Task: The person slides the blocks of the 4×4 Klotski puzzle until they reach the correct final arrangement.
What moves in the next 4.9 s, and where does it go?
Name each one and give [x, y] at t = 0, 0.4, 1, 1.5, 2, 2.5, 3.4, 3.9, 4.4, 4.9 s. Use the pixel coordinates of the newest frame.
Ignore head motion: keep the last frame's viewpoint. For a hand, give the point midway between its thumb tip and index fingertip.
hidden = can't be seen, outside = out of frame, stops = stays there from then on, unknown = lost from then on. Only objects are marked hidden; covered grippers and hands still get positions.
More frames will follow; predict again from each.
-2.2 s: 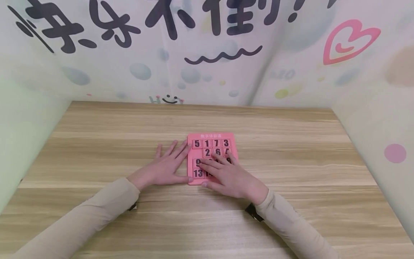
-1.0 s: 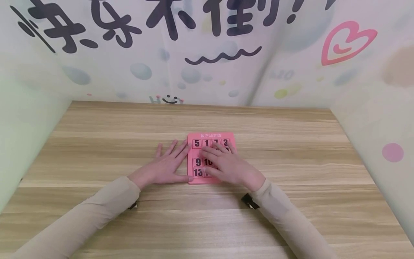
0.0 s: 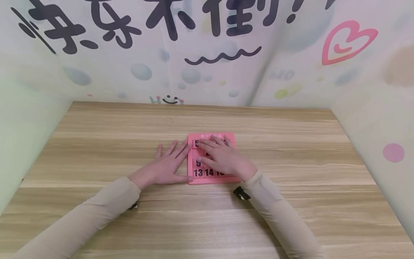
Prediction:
pink number 5 tile: [197, 144] [197, 144] [197, 145] [197, 148] [197, 151] stops
right hand: [197, 151] [197, 152] [198, 155] [198, 158] [200, 160] [200, 163] [200, 164] [203, 160] [208, 153] [210, 152]

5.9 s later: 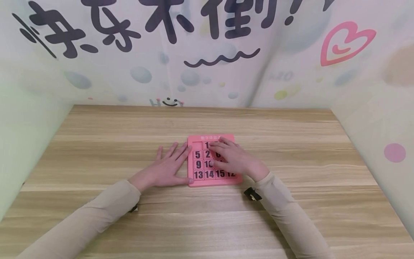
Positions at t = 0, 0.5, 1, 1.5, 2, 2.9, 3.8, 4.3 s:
pink number 1 tile: [207, 145] [207, 145] [206, 146] [203, 146] [200, 146] hidden [198, 146] [198, 146]

